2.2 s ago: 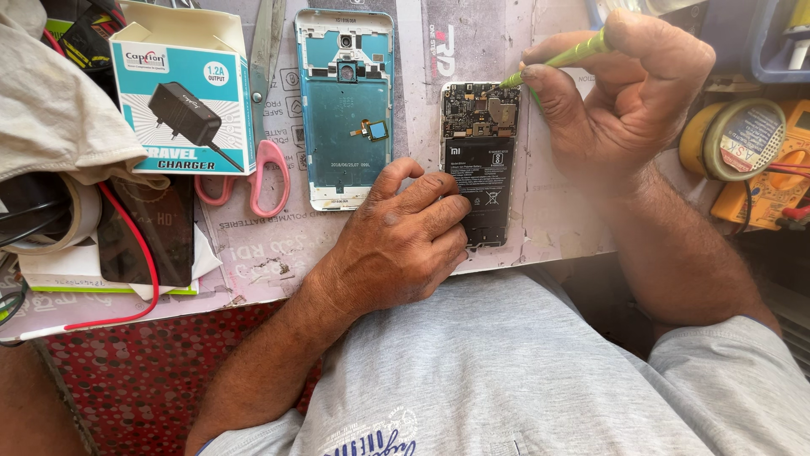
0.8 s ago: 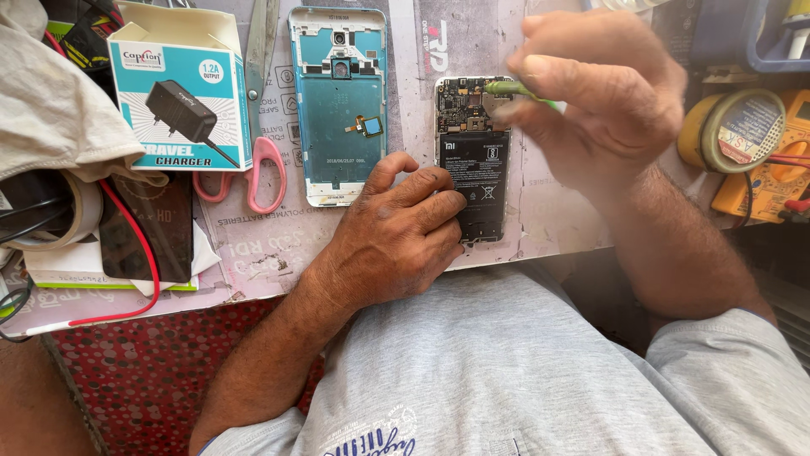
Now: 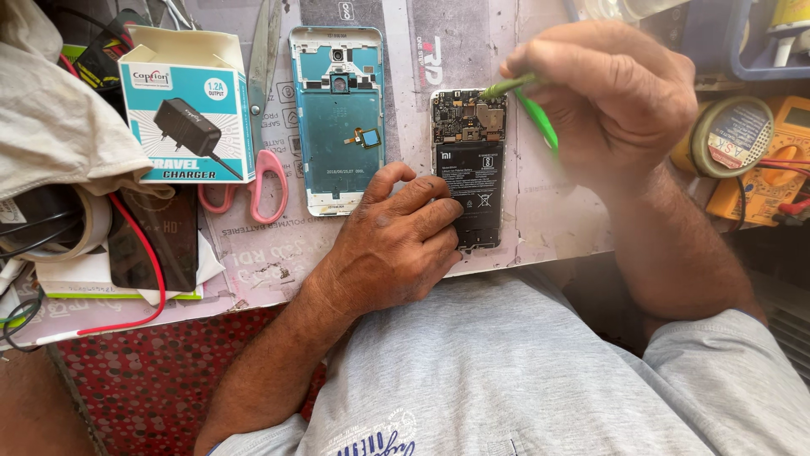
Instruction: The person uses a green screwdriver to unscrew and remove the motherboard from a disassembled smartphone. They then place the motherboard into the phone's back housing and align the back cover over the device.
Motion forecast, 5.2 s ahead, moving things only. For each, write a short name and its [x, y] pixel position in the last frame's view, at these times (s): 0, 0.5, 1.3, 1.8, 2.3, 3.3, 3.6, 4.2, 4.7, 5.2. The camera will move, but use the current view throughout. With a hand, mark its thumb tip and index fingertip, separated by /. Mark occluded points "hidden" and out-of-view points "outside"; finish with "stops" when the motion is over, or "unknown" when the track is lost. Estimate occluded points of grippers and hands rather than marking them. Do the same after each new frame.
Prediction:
green precision screwdriver: [513, 84] [513, 85] [514, 87] [515, 84] [511, 89] [506, 96] [500, 102] [504, 102] [508, 97] [517, 93]
right hand: [505, 97]/[524, 71] [519, 87]/[528, 60] [504, 100]/[523, 72] [508, 89]/[522, 68] [502, 106]/[521, 76] [508, 102]/[523, 79] [508, 101]/[517, 84] [510, 108]/[522, 88] [511, 108]/[527, 80] [512, 104]/[530, 75]

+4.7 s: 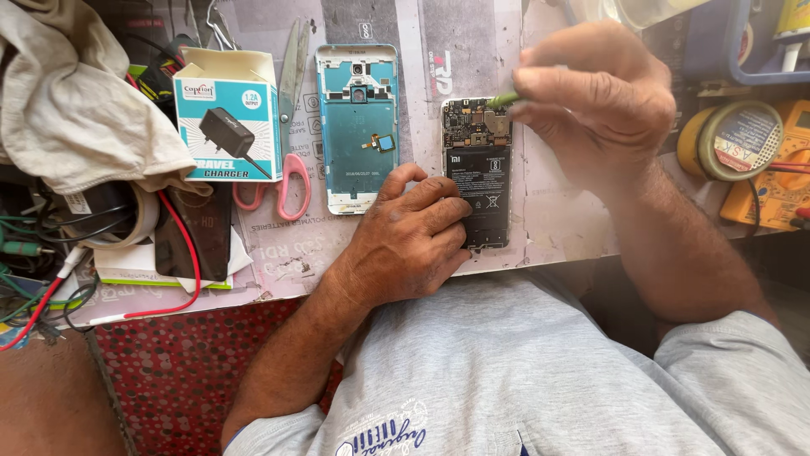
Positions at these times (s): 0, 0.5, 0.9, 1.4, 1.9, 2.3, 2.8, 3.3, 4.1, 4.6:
green precision screwdriver: [509, 99] [516, 95] [515, 98] [526, 90] [537, 96] [565, 90] [555, 87] [517, 112] [494, 128] [490, 132]
left hand: [471, 254]/[453, 243] [470, 258]/[454, 245] [469, 258]/[454, 246] [478, 261]/[459, 245] [477, 133]/[451, 113] [408, 115]/[400, 113] [321, 149]/[319, 117] [442, 183]/[433, 98] [451, 191]/[437, 109] [452, 192]/[437, 110]
right hand: [513, 109]/[524, 82] [513, 105]/[526, 77] [505, 120]/[519, 84] [519, 97]/[533, 72] [540, 101]/[570, 59] [598, 74]/[634, 46] [574, 84]/[619, 52] [526, 114]/[574, 79] [500, 136]/[531, 100] [499, 140]/[529, 105]

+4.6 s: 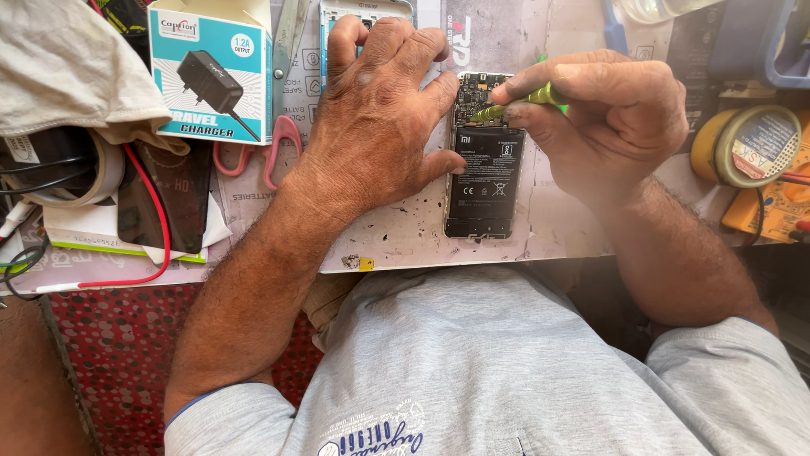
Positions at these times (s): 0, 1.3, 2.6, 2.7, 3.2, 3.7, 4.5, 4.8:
green precision screwdriver: [516, 104] [490, 120] [496, 117] [494, 120] [496, 117] [495, 119] [493, 122] [500, 120]
left hand: [459, 171]/[453, 79] [459, 169]/[451, 86] [459, 170]/[448, 99] [461, 167]/[450, 95] [460, 172]/[445, 101] [450, 137]/[449, 77] [357, 54]/[376, 38] [305, 41]/[299, 9]
right hand: [524, 115]/[566, 76] [492, 139]/[505, 115] [498, 128]/[513, 109] [499, 127]/[509, 107] [497, 133]/[508, 114] [499, 132]/[509, 116] [496, 136]/[513, 116] [507, 120]/[521, 108]

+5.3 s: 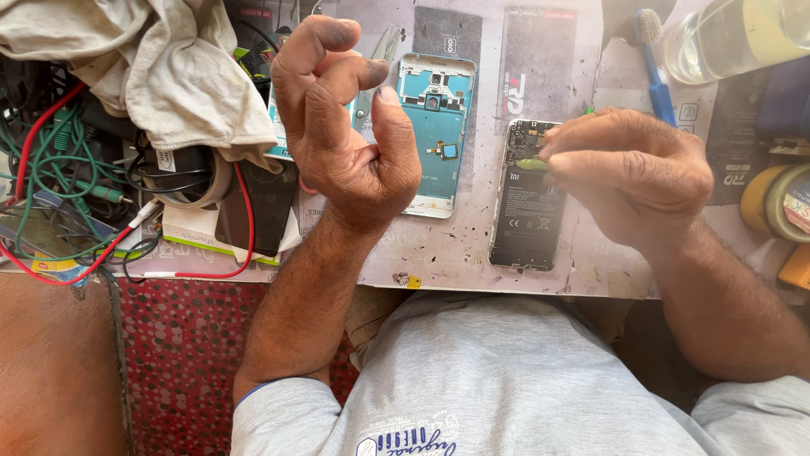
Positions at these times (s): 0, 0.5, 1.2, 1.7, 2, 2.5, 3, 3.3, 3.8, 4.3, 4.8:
green precision screwdriver: [538, 163] [536, 166] [542, 160] [551, 149] [544, 156] [547, 154] [558, 151] [559, 150] [623, 122] [615, 127] [645, 141]
left hand: [380, 91]/[377, 69] [386, 95]/[379, 72] [427, 105]/[433, 81] [432, 106]/[439, 81] [435, 106]/[445, 87] [464, 129]/[489, 121] [506, 176]/[504, 154] [502, 165]/[496, 164] [424, 153]/[438, 147] [462, 164]/[471, 144] [505, 205]/[510, 147]
right hand: [546, 169]/[555, 161] [546, 172]/[553, 164] [542, 172]/[554, 148] [548, 164]/[556, 136] [541, 178]/[552, 148] [556, 163]/[562, 139] [570, 162]/[591, 128] [578, 160]/[600, 126] [646, 124]/[690, 83] [623, 132]/[667, 94] [648, 143]/[693, 116]

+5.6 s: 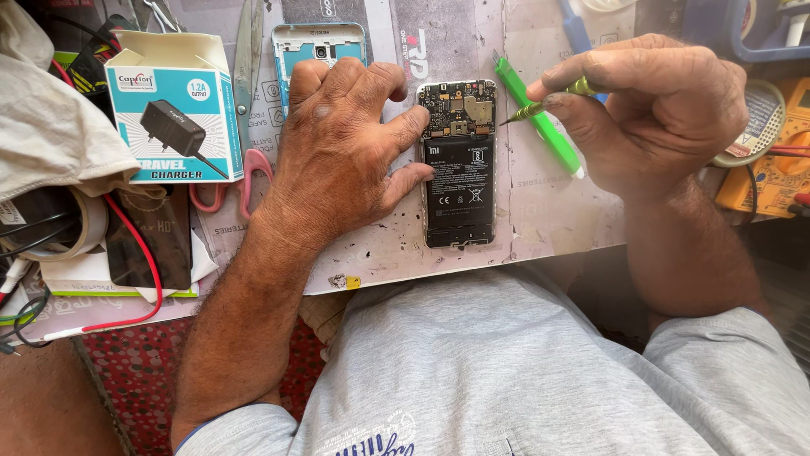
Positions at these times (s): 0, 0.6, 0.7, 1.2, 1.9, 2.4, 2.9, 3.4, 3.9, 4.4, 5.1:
green precision screwdriver: [547, 103] [541, 108] [541, 109] [538, 109] [532, 125] [518, 128] [538, 138] [532, 136] [516, 139] stops
left hand: [430, 183]/[423, 121] [430, 184]/[423, 123] [430, 183]/[424, 121] [430, 184]/[422, 121] [427, 185]/[421, 124] [427, 186]/[419, 124] [277, 77]/[236, 9] [232, 76]/[187, 28] [292, 85]/[261, 40] [294, 86]/[263, 42] [286, 86]/[257, 45]
right hand: [556, 102]/[598, 60] [545, 104]/[589, 66] [546, 109]/[586, 68] [543, 107]/[586, 71] [527, 140]/[553, 108] [518, 133]/[532, 118] [537, 137]/[561, 123] [539, 129]/[551, 121] [530, 131]/[534, 131] [525, 140]/[536, 124] [531, 128]/[536, 120]

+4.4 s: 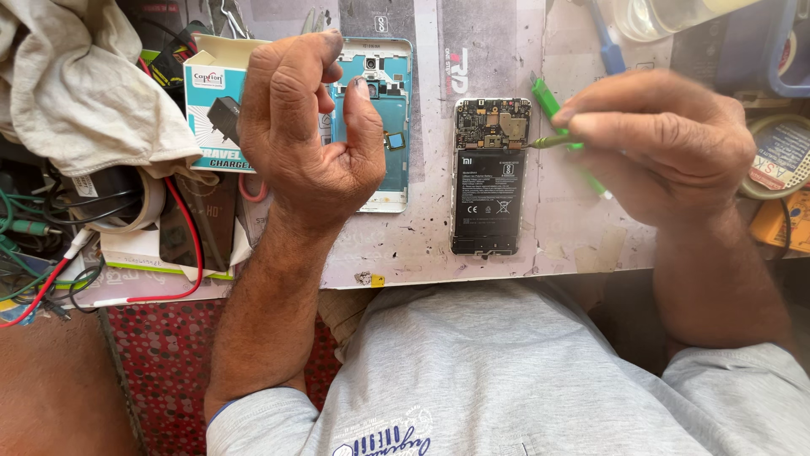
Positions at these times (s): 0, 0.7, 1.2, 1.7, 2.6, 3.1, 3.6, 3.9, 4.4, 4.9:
left hand: [352, 81]/[335, 38] [345, 81]/[329, 40] [341, 81]/[325, 41] [343, 78]/[329, 40] [456, 176]/[460, 131] [476, 194]/[475, 116] [464, 181]/[468, 107] stops
right hand: [562, 145]/[576, 129] [569, 134]/[575, 125] [567, 134]/[575, 120] [568, 132]/[584, 117] [571, 133]/[578, 122] [559, 144]/[576, 123] [563, 143]/[576, 126] [565, 134]/[573, 120] [565, 133]/[573, 119] [571, 126]/[578, 106]

